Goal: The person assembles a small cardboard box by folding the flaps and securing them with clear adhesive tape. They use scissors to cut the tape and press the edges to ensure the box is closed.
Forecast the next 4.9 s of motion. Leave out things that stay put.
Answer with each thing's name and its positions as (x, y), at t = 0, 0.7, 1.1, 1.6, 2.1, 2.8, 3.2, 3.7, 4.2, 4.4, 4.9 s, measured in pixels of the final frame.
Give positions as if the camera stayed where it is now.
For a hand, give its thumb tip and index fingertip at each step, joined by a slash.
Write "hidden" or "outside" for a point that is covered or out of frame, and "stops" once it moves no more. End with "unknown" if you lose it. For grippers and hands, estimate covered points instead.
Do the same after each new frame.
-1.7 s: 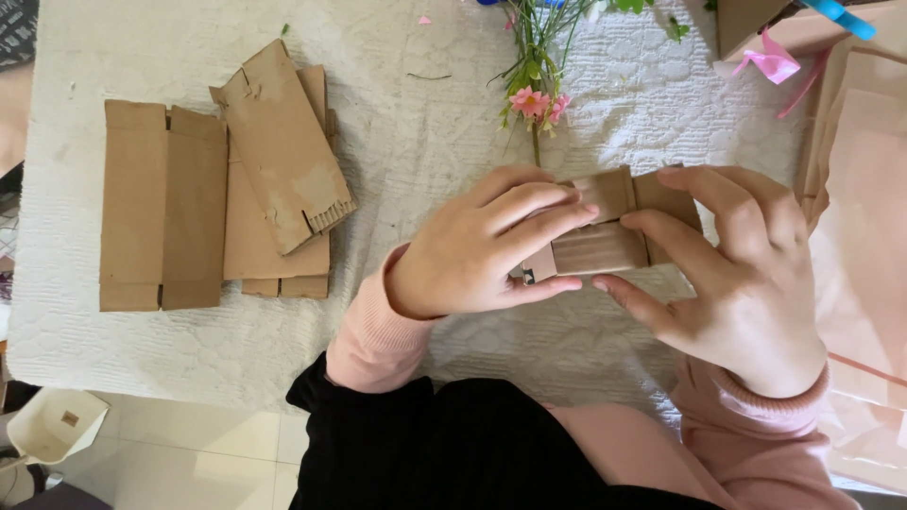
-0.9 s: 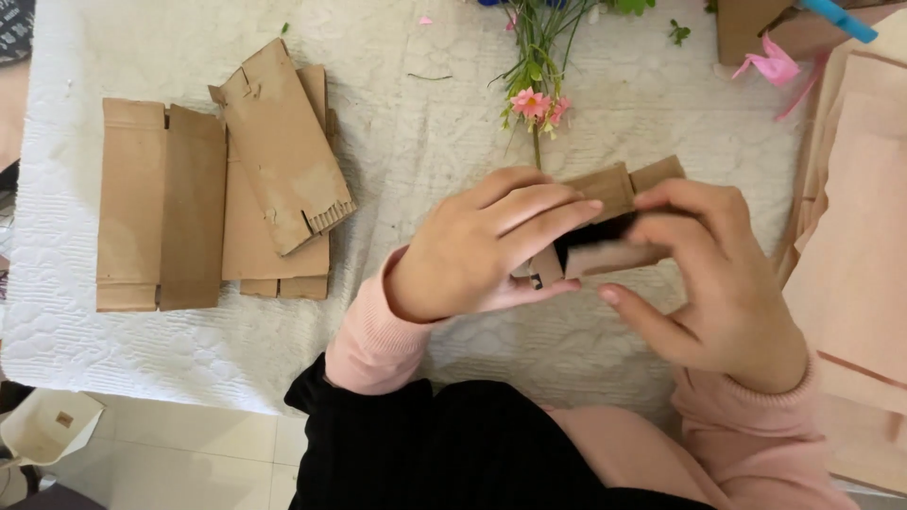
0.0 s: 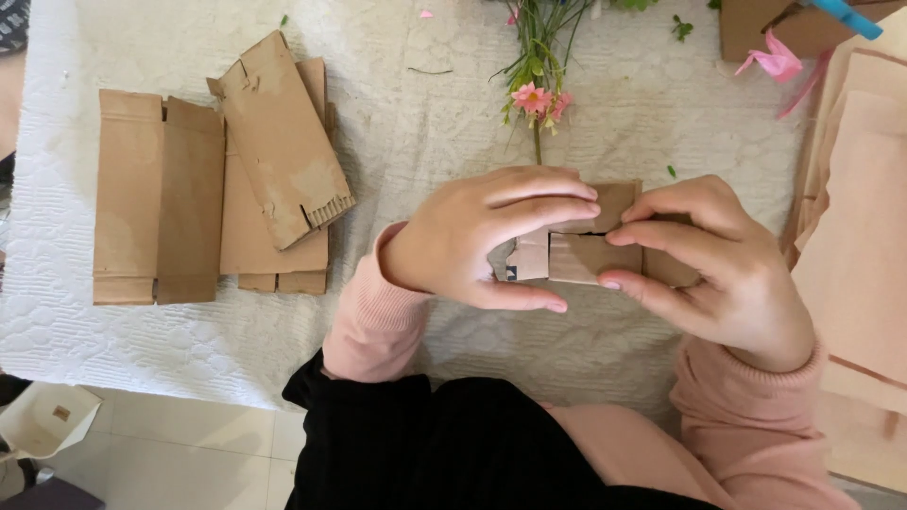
small cardboard box: (595, 234) (596, 230) (584, 219) (590, 230) (588, 239) (596, 224) (611, 205) (600, 238) (595, 246) stops
left hand: (570, 310)/(595, 212) (591, 289)/(599, 207) (597, 271)/(578, 156) (592, 295)/(611, 169) (586, 291)/(616, 179) (604, 287)/(582, 192) (533, 239)/(534, 211) (579, 259)/(536, 236) (562, 248)/(555, 239) (555, 252)/(561, 236) (559, 245)/(563, 233)
right hand: (606, 280)/(616, 239) (601, 292)/(652, 185) (625, 279)/(601, 174) (609, 290)/(601, 183) (601, 300)/(611, 190) (634, 271)/(622, 176) (706, 224)/(688, 166) (686, 244)/(663, 232) (653, 257)/(616, 248) (609, 295)/(612, 247) (606, 297)/(615, 249)

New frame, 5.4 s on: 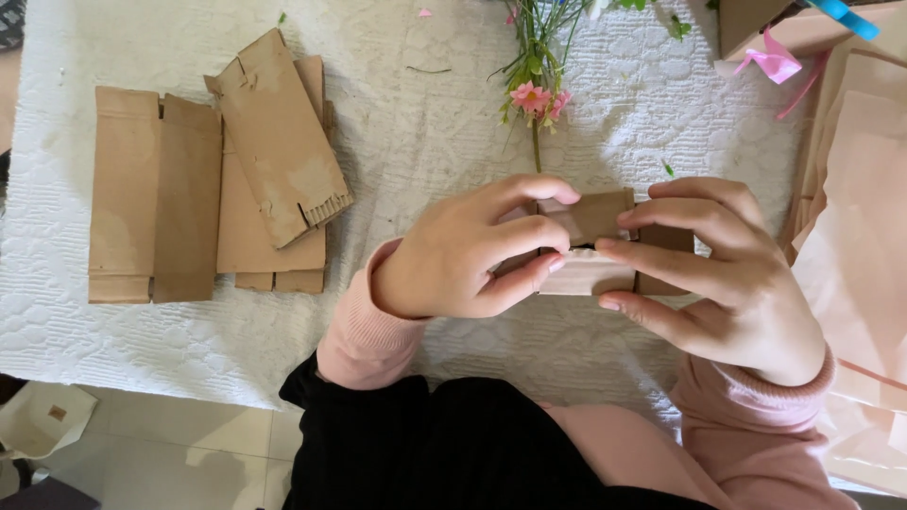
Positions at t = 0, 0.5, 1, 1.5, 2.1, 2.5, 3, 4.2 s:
small cardboard box: (590, 245) (601, 277) (601, 282) (596, 276) (578, 263) (574, 259) (594, 242) (597, 206)
left hand: (559, 254)/(558, 252) (573, 292)/(573, 292) (573, 304)/(576, 289) (553, 249)/(575, 235) (541, 207)/(539, 194) (545, 203)/(541, 181) (544, 206)/(524, 228) (583, 267)/(560, 129)
right hand: (608, 298)/(605, 248) (647, 294)/(626, 247) (642, 299)/(640, 269) (648, 275)/(637, 242) (613, 280)/(632, 236) (599, 285)/(626, 255) (631, 233)/(648, 195) (705, 222)/(620, 146)

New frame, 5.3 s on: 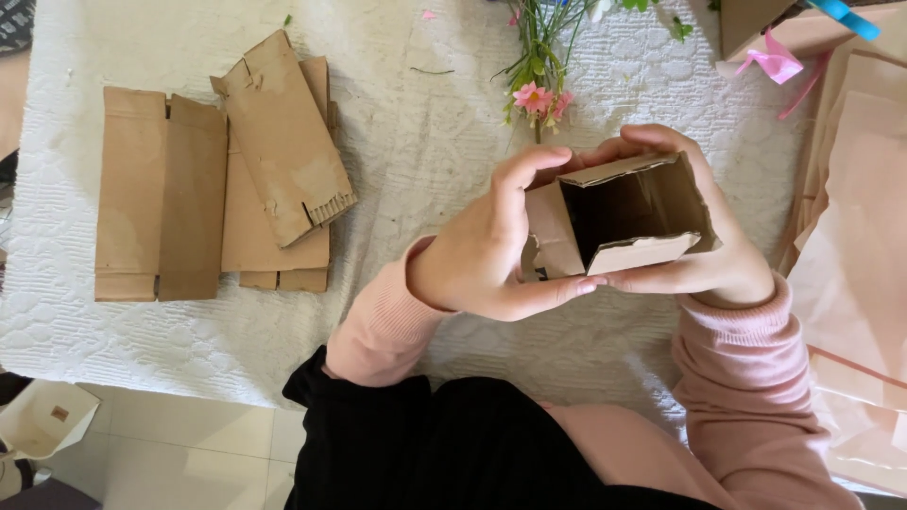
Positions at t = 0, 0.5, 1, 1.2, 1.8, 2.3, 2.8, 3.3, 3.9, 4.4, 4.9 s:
small cardboard box: (618, 215) (611, 227) (602, 201) (601, 200) (605, 205) (615, 210) (614, 209) (614, 183) stops
left hand: (592, 281)/(565, 154) (607, 285)/(583, 189) (606, 257)/(567, 140) (605, 250)/(574, 128) (604, 253)/(591, 173) (583, 218)/(593, 179) (582, 223)/(594, 176) (617, 416)/(615, 399) outside outside (904, 51)/outside
right hand: (604, 282)/(626, 133) (596, 282)/(641, 167) (593, 263)/(617, 148) (612, 283)/(608, 144) (623, 281)/(609, 147) (663, 243)/(634, 172) (698, 273)/(640, 177) (702, 282)/(655, 121) outside outside outside

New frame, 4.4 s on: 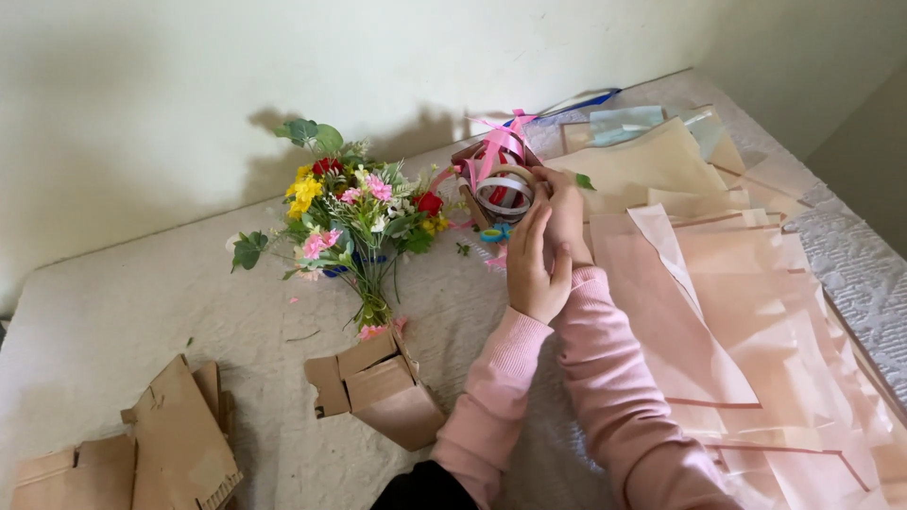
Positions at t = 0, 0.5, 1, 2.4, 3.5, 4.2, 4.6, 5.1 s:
roll of clear tape: (506, 190) (508, 184) (527, 197) (357, 325) (343, 331) (343, 330) (329, 342) (330, 355)
thin empty tape ring: hidden (496, 200) (506, 231) (609, 392) stops
left hand: (561, 242)/(549, 206) (555, 240)/(532, 205) (539, 240)/(509, 210) (344, 352)/(307, 308) (352, 357)/(339, 337) (358, 355)/(349, 337) (340, 382)/(331, 344) (313, 382)/(314, 348)
right hand: (538, 184)/(533, 166) (528, 188)/(523, 176) (567, 190)/(562, 193) (434, 326)/(425, 318) (407, 335)/(393, 336) (399, 340)/(397, 335) (409, 342)/(398, 340) (414, 351)/(407, 339)

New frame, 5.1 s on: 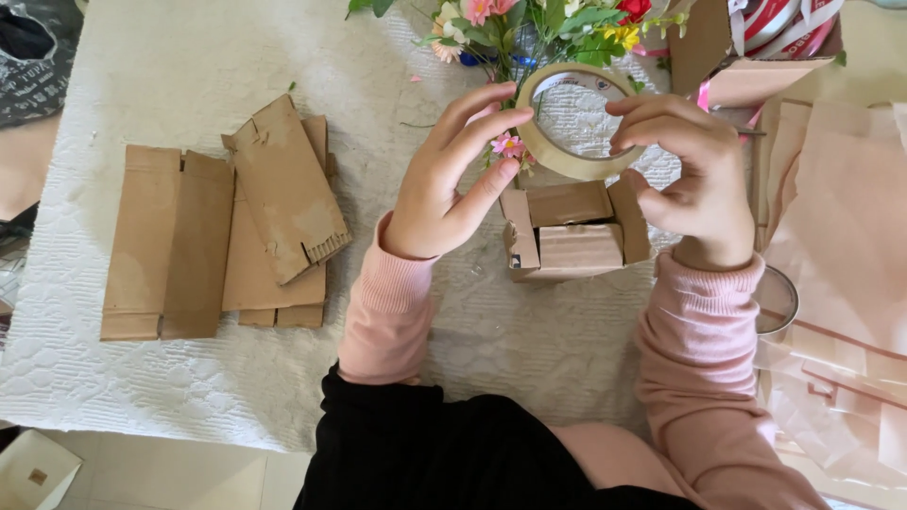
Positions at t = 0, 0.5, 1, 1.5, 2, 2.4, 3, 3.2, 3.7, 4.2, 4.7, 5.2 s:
small cardboard box: (574, 231) (574, 231) (574, 231) (585, 240) (497, 235) (560, 202) (581, 148) stops
roll of clear tape: (578, 122) (580, 136) (596, 130) (586, 126) (627, 133) (661, 128) (592, 163) (592, 178) (567, 179) (588, 195) (568, 193) (576, 196)
left hand: (512, 157)/(528, 115) (527, 188)/(549, 128) (517, 171)/(538, 109) (585, 276)/(572, 126) (462, 203)/(459, 173) (484, 213)/(474, 221) (540, 206)/(501, 130) (562, 222)/(572, 190) (574, 222)/(576, 199) (561, 228)/(557, 199) (569, 230)/(567, 197) (563, 229)/(573, 199)
right hand: (626, 168)/(617, 152) (616, 176)/(617, 165) (635, 178)/(637, 158) (636, 180)/(612, 169) (678, 168)/(670, 159) (715, 166)/(708, 151) (639, 195)/(636, 185) (644, 206)/(632, 197) (609, 214)/(597, 201) (651, 205)/(623, 208) (617, 208)/(594, 206) (632, 219)/(611, 220)

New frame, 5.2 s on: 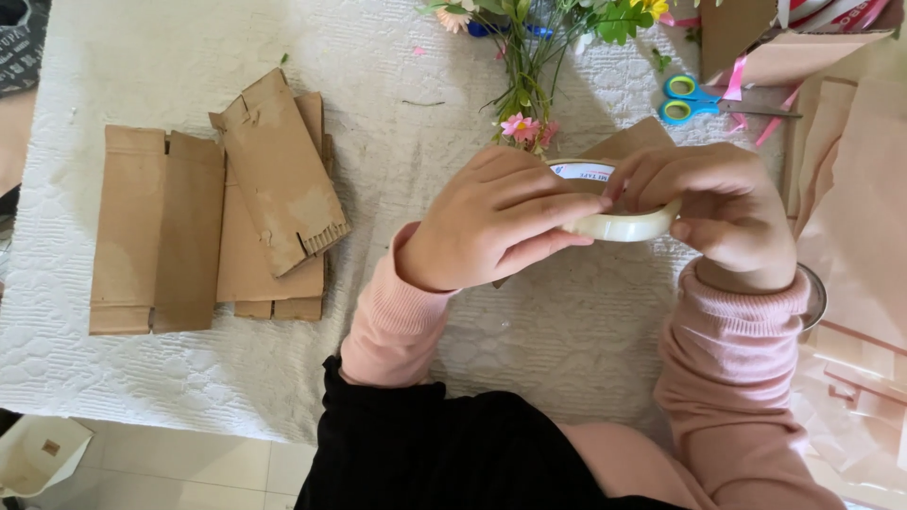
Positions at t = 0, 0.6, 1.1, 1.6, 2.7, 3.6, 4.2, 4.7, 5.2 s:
roll of clear tape: (604, 200) (591, 190) (602, 217) (605, 213) (569, 150) (592, 160) (590, 160) (591, 160) (573, 150)
left hand: (587, 237)/(601, 205) (604, 232)/(616, 212) (604, 238)/(623, 208) (605, 243)/(625, 211) (591, 172)/(540, 94) (635, 224)/(576, 116) (635, 237)/(575, 113) (632, 243)/(580, 114) (610, 214)/(570, 81)
right hand: (668, 228)/(641, 226) (631, 234)/(615, 227) (645, 235)/(627, 247) (652, 230)/(650, 242) (627, 190)/(580, 203) (639, 223)/(631, 231) (641, 215)/(627, 233) (650, 206)/(620, 234) (664, 193)/(635, 139)

